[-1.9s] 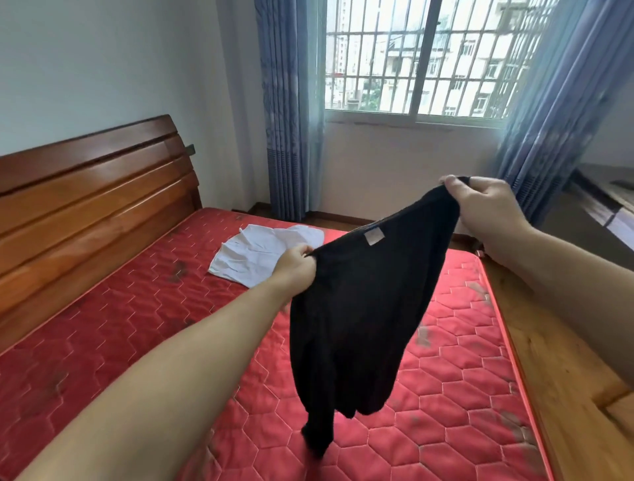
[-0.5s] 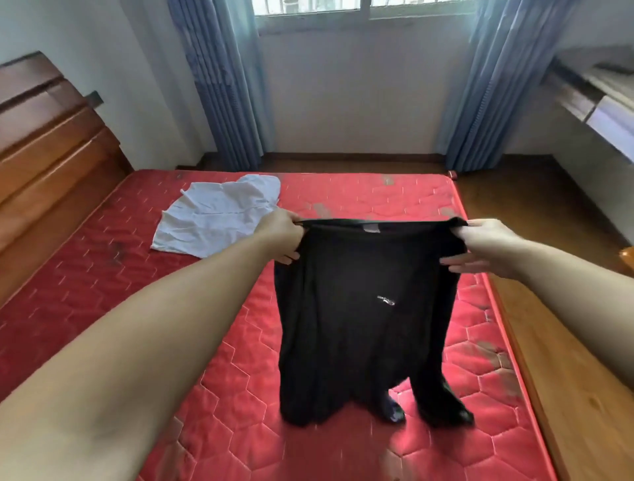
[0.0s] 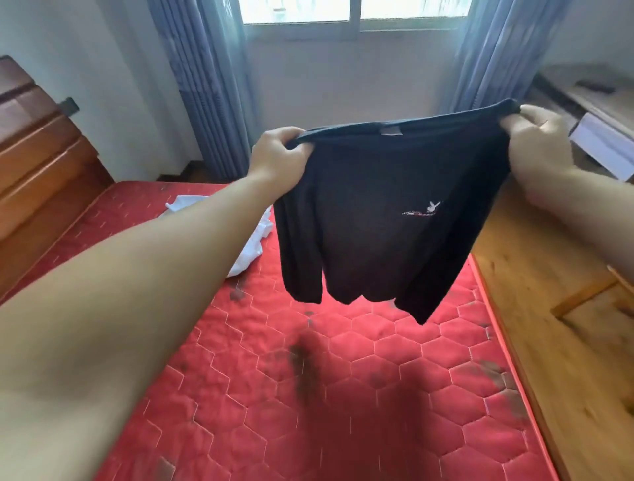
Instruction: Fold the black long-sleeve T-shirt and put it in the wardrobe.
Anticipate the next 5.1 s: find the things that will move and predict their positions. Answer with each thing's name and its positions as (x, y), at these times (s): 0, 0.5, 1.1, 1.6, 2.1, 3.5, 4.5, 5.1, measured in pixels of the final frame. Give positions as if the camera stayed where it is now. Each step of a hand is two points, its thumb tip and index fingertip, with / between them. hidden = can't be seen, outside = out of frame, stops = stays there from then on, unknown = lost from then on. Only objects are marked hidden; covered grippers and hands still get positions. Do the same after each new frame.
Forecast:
black long-sleeve T-shirt: (381, 210) (371, 314) (363, 399) (362, 404) (365, 389) (369, 368) (367, 370) (362, 369)
left hand: (312, 137)/(318, 144) (319, 351)/(318, 346) outside outside (364, 376)/(366, 359) (335, 301)/(331, 291) (346, 311)/(337, 294) (335, 309)/(326, 295)
right hand: (499, 118)/(491, 139) (442, 373)/(442, 371) outside outside (414, 370)/(415, 374) (381, 305)/(384, 300) (404, 301)/(410, 301) (376, 313)/(379, 297)

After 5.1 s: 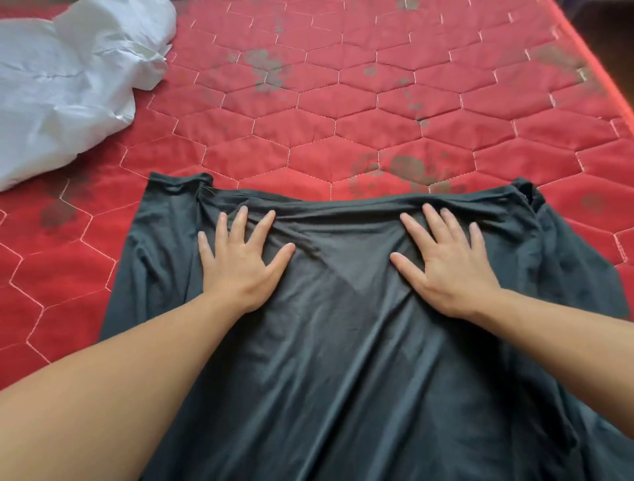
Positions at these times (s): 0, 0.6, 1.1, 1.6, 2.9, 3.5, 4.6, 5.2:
black long-sleeve T-shirt: (352, 397) (353, 388) (366, 441) outside outside outside outside (358, 455)
left hand: (289, 244)/(270, 211) (299, 257)/(281, 217) (262, 427)/(252, 356) outside outside outside outside (566, 372)/(555, 349)
right hand: (394, 255)/(404, 215) (398, 241)/(416, 205) (479, 427)/(500, 366) outside outside outside outside (550, 167)/(539, 186)

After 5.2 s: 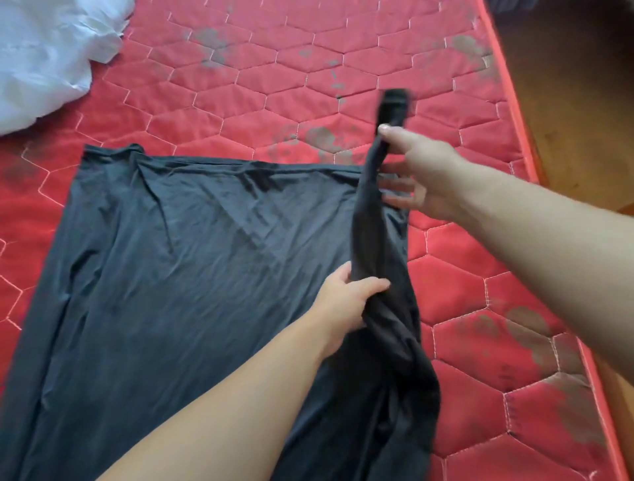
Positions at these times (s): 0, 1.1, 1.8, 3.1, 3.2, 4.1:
black long-sleeve T-shirt: (223, 332) (217, 369) (202, 402) (206, 413) (207, 407) (232, 351)
left hand: (388, 285)/(388, 272) (348, 272)/(359, 287) (382, 438)/(413, 396) outside outside (324, 249)/(336, 249)
right hand: (374, 131)/(374, 147) (376, 313)/(376, 313) (377, 361)/(393, 408) (459, 468)/(489, 469) (431, 424)/(475, 433) (375, 216)/(380, 228)

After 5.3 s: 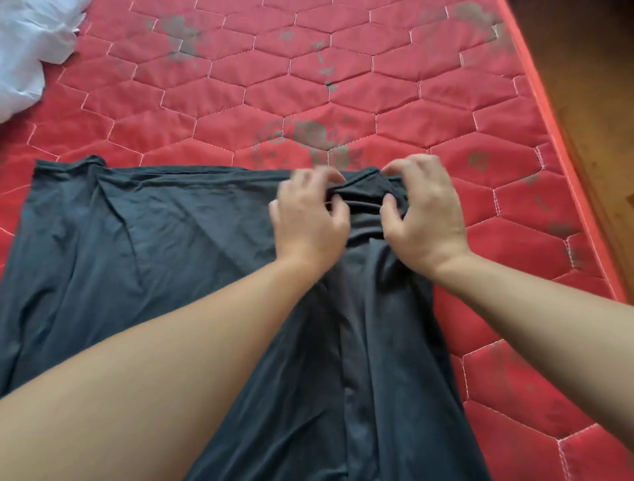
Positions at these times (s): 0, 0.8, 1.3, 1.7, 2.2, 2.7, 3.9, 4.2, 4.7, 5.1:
black long-sleeve T-shirt: (223, 382) (208, 421) outside outside outside outside outside outside outside outside
left hand: (338, 194)/(340, 175) (382, 391)/(381, 338) outside outside outside outside outside outside outside outside
right hand: (386, 195)/(382, 172) (403, 400)/(408, 337) outside outside outside outside outside outside outside outside

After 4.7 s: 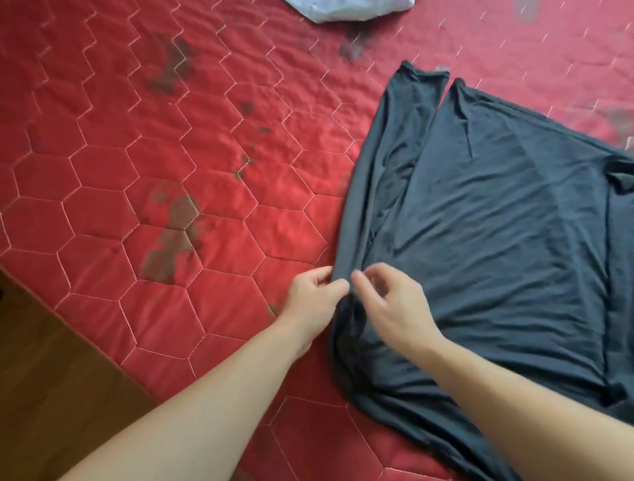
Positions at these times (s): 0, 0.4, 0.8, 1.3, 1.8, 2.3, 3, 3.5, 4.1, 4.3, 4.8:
black long-sleeve T-shirt: (505, 278) (528, 269) (536, 275) (566, 258) (526, 227) (512, 223) (516, 225) (512, 235) (509, 234) (505, 235) (507, 224)
left hand: (346, 289)/(359, 282) (413, 327)/(421, 298) (438, 349)/(431, 336) (446, 250)/(441, 248) (382, 233)/(374, 243) (387, 234)/(367, 252) (386, 242)/(370, 254) (379, 218)/(358, 244) (440, 115)/(436, 129) (441, 117)/(438, 117) (446, 65)/(459, 68)
right hand: (355, 269)/(363, 288) (408, 190)/(412, 198) (446, 166)/(437, 166) (502, 102)/(496, 105) (486, 96)/(494, 74) (482, 109)/(492, 107) (502, 103)/(488, 99) (456, 120)/(457, 129) (459, 119)/(466, 124) (467, 113)/(470, 115) (476, 76)/(468, 94)

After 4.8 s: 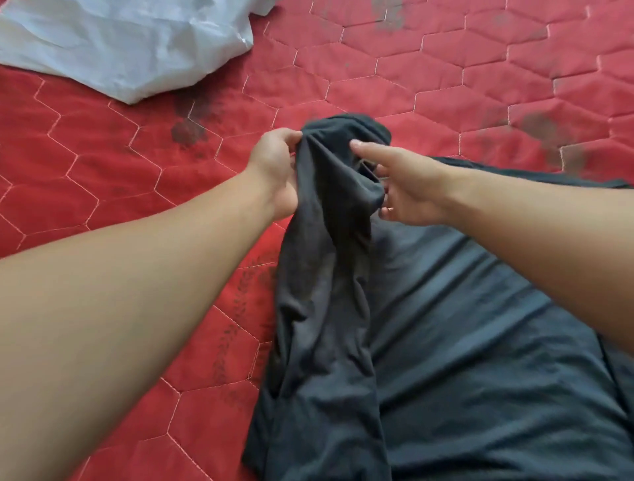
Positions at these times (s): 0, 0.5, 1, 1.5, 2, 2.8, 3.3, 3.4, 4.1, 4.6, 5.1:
black long-sleeve T-shirt: (466, 367) (463, 370) (455, 357) (453, 343) (472, 381) (510, 470) outside outside outside outside outside
left hand: (305, 141)/(324, 142) (327, 228)/(316, 190) (297, 219)/(290, 184) (294, 217)/(291, 185) (303, 272)/(288, 229) (273, 417)/(269, 427) (251, 448)/(242, 418) (218, 450)/(215, 413) outside outside outside
right hand: (350, 149)/(350, 171) (348, 212)/(370, 218) (358, 156)/(373, 194) (355, 155)/(375, 129) (372, 272)/(389, 291) (368, 466)/outside outside outside outside outside outside

